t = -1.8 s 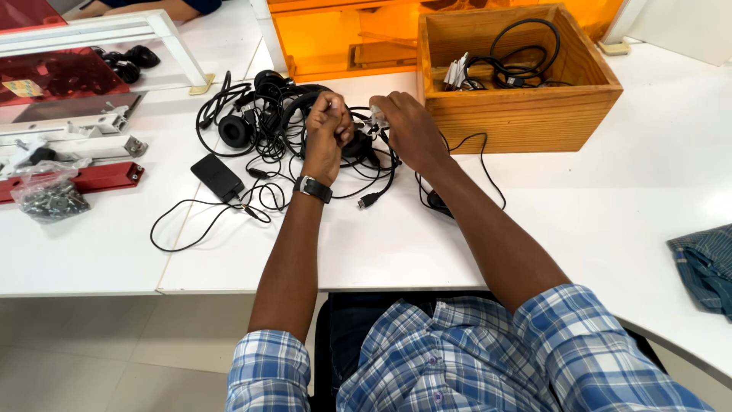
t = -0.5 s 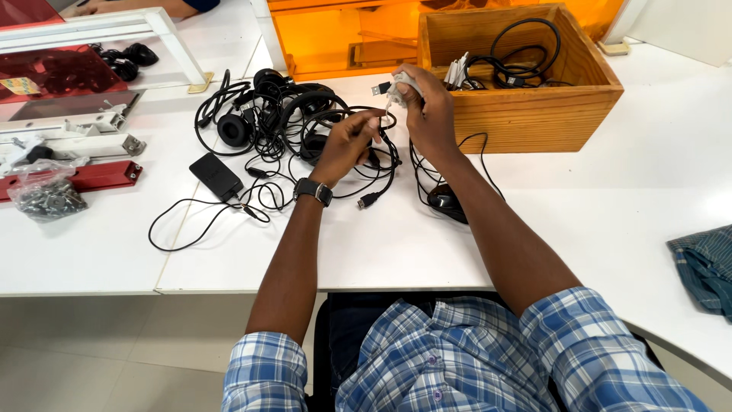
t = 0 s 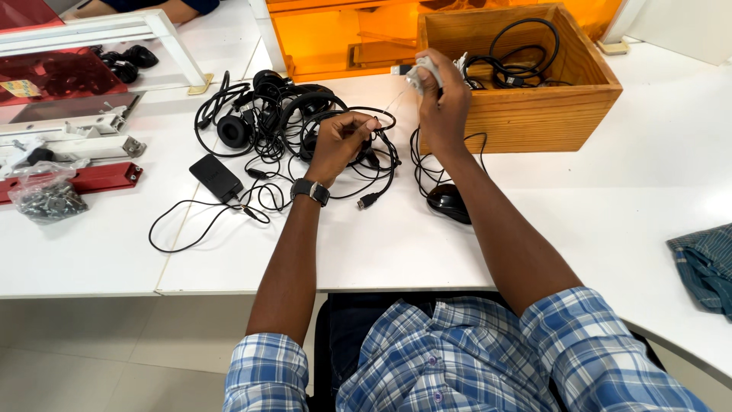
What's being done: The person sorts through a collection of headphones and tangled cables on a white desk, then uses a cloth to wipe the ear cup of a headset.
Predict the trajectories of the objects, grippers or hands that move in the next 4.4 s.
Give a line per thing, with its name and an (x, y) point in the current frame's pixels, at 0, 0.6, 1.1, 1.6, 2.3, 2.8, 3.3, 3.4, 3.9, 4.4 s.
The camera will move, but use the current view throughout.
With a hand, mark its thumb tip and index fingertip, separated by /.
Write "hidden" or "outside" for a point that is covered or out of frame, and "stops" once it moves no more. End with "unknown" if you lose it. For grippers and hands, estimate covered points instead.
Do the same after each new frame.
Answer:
small grey USB device with wrapped cable: (424, 74) (393, 94) (397, 91) (377, 129) (382, 122) (369, 138) (372, 128) (372, 125) (376, 118) (383, 114)
left hand: (373, 123)/(377, 128) (383, 122)/(394, 128) (363, 111)/(364, 110) (365, 113)/(364, 113) (378, 122)/(376, 120) (365, 115)/(366, 118) (361, 118)/(365, 121) (358, 115)/(362, 118) (359, 117)/(365, 120) (343, 105)/(362, 111)
right hand: (420, 68)/(419, 55) (388, 89)/(386, 78) (398, 92)/(393, 76) (370, 134)/(362, 119) (368, 132)/(377, 117) (360, 150)/(367, 110) (366, 133)/(372, 106) (370, 130)/(373, 103) (369, 126)/(371, 110) (376, 117)/(374, 105)

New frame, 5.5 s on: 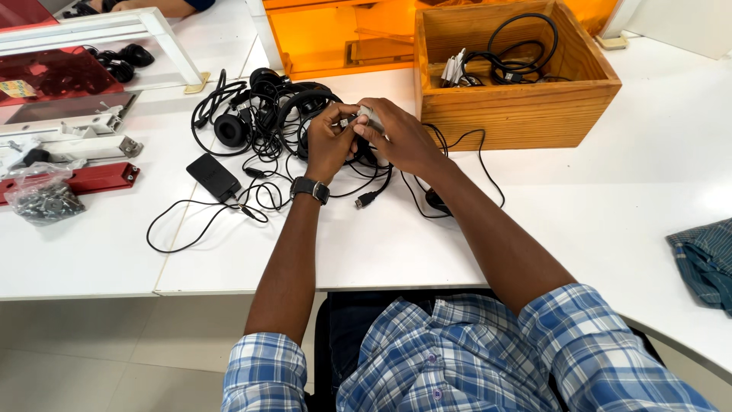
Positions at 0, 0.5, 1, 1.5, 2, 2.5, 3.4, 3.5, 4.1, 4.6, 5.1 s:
small grey USB device with wrapped cable: (369, 118) (376, 114) (386, 112) (390, 99) (389, 101) (381, 112) stops
right hand: (356, 131)/(363, 104) (371, 118)/(364, 106) (375, 111)/(374, 106) (384, 89)/(386, 85) (377, 102)/(374, 95) (366, 122)/(367, 107) (373, 108)/(377, 99) (373, 109)/(378, 99) (373, 119)/(365, 105) (368, 116)/(370, 103) (375, 113)/(370, 98)

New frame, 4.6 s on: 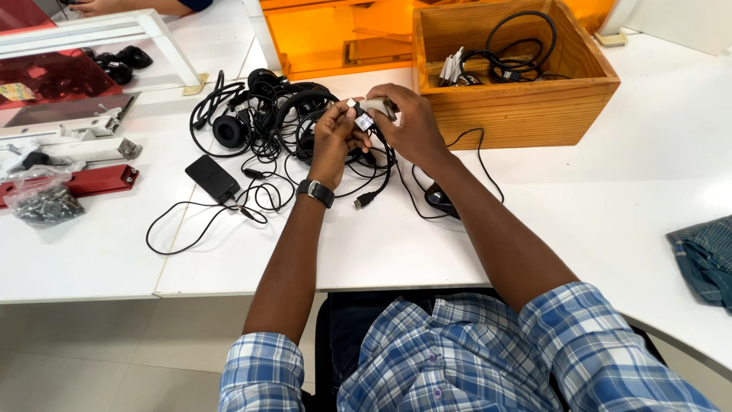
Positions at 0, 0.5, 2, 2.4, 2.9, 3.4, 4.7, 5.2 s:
left hand: (353, 109)/(365, 103) (359, 112)/(362, 114) (363, 112)/(367, 123) (367, 117)/(368, 124) (368, 124)/(361, 112) (368, 125)/(364, 110) (363, 120)/(353, 100) (369, 120)/(361, 121)
right hand: (368, 115)/(370, 101) (375, 111)/(370, 96) (375, 113)/(371, 105) (383, 108)/(376, 102) (380, 114)/(372, 104) (379, 122)/(371, 109) (379, 107)/(378, 100) (374, 107)/(373, 103)

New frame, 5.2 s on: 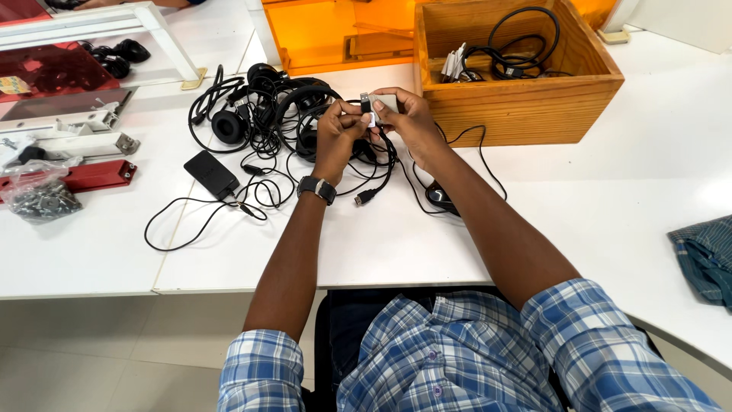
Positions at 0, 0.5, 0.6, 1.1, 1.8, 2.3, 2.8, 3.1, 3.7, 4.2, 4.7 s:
small grey USB device with wrapped cable: (382, 105) (374, 113) (375, 115) (380, 111) (371, 117) (366, 129) (386, 99) (389, 93) (366, 113) (389, 92) (375, 110)
left hand: (368, 116)/(360, 117) (361, 114)/(360, 114) (361, 117)/(361, 114) (362, 109)/(362, 114) (353, 107)/(354, 114) (350, 104)/(352, 112) (386, 131)/(390, 139) (393, 142)/(393, 144) (361, 113)/(362, 114) (354, 107)/(354, 111) (359, 110)/(361, 111)
right hand: (373, 103)/(372, 99) (376, 118)/(365, 105) (378, 119)/(367, 106) (371, 116)/(368, 102) (367, 120)/(366, 108) (360, 133)/(359, 122) (380, 97)/(376, 87) (385, 94)/(382, 81) (371, 111)/(358, 101) (388, 88)/(386, 75) (365, 110)/(366, 98)

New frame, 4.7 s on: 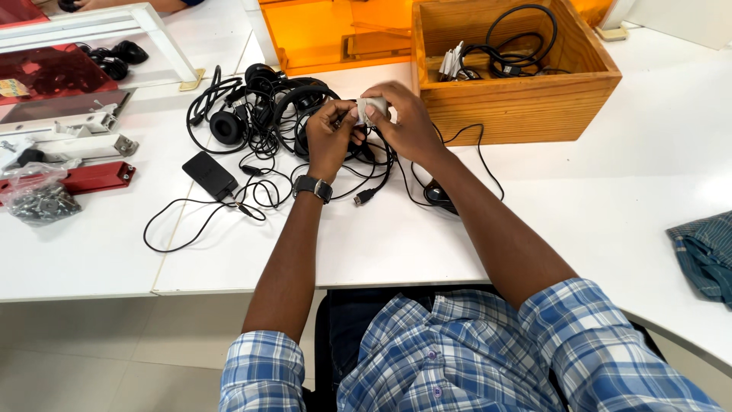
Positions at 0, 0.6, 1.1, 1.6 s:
right hand: (363, 110)/(364, 98) (366, 111)/(362, 101) (367, 109)/(359, 111) (375, 117)/(374, 117)

